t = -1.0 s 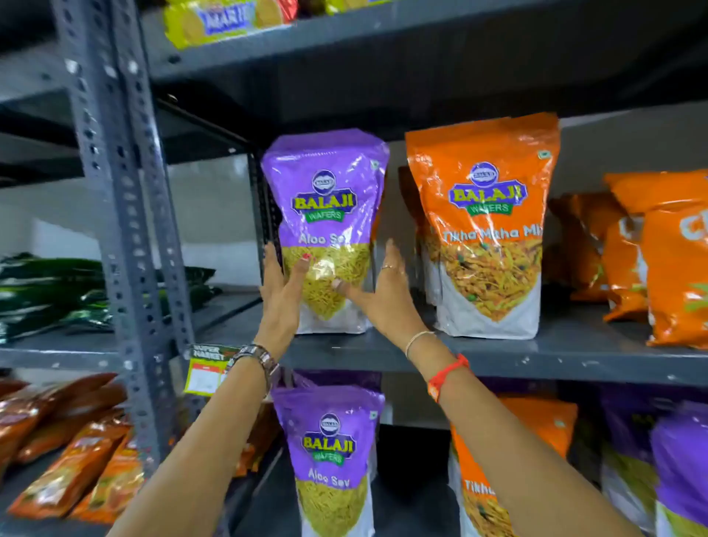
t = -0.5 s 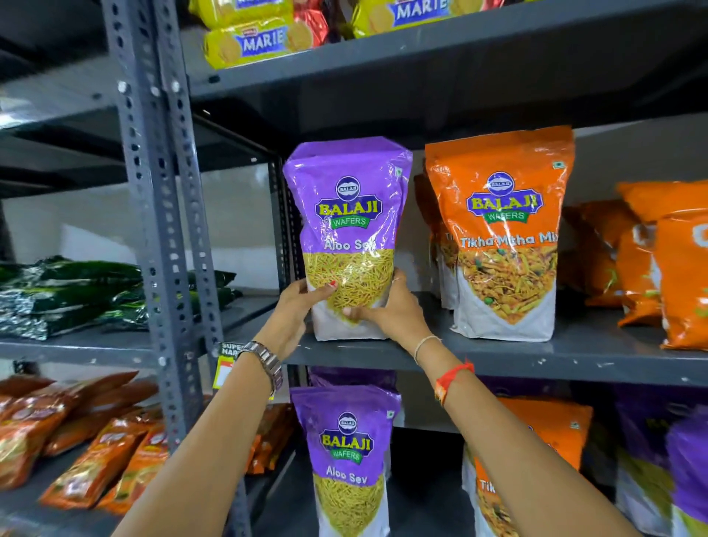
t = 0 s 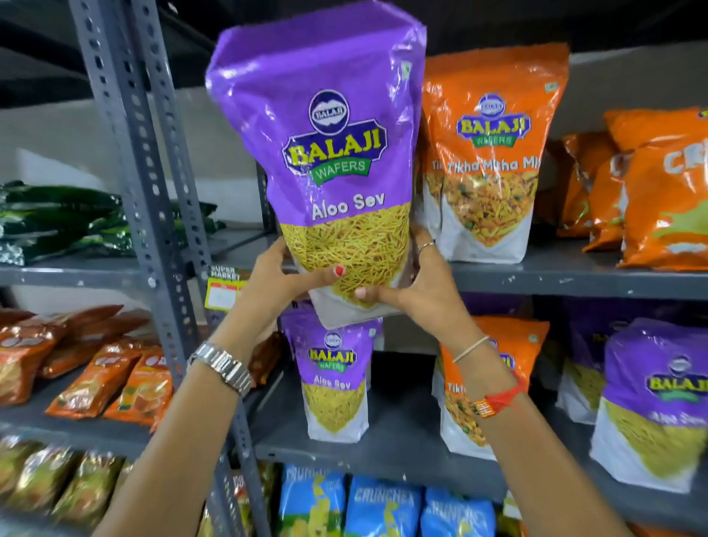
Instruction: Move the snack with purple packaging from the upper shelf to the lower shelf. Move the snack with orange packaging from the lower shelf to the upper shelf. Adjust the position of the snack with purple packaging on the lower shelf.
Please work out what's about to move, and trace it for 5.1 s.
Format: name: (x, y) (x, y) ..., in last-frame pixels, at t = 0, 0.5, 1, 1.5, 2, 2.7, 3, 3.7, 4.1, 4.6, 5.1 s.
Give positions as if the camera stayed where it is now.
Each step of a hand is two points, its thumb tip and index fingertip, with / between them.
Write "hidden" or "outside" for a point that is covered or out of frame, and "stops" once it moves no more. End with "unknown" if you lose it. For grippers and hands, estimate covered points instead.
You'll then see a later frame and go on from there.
purple Balaji Aloo Sev pouch: (332, 172) (375, 360) (398, 386) (397, 368) stops
orange Balaji Tikha Mitha Mix pouch: (487, 382) (487, 382) (487, 382) (487, 382) (485, 370) (497, 388) (466, 333) (339, 148) (331, 165) (330, 166) (338, 197)
left hand: (347, 280)/(325, 240) (383, 440)/(354, 403) (415, 457)/(376, 435) (413, 429)/(363, 415) (489, 413)/(439, 385) (477, 443)/(459, 408) (448, 397)/(425, 356) (322, 204)/(306, 190) (312, 205)/(302, 196) (316, 208)/(274, 188) (341, 343)/(318, 332)
right hand: (351, 293)/(388, 227) (388, 458)/(406, 394) (417, 470)/(428, 419) (449, 434)/(455, 424) (480, 430)/(517, 403) (498, 453)/(524, 432) (476, 408)/(502, 379) (344, 201)/(372, 185) (327, 207)/(354, 198) (331, 208)/(367, 189) (411, 354)/(416, 347)

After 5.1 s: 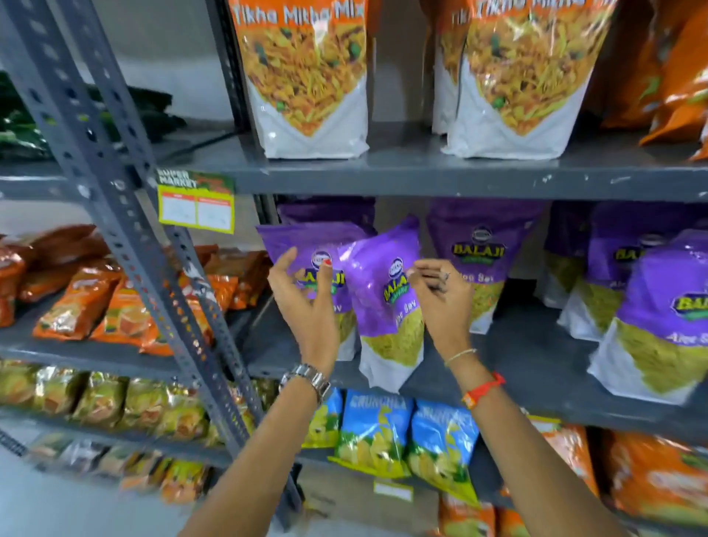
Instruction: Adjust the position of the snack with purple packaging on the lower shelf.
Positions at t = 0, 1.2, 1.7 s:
purple Balaji Aloo Sev pouch: (387, 301) (484, 289) (478, 296)
left hand: (325, 263)/(298, 250) (447, 315)/(451, 310) (439, 323)/(442, 318)
right hand: (410, 274)/(416, 266) (499, 308)/(503, 315) (493, 318)/(495, 321)

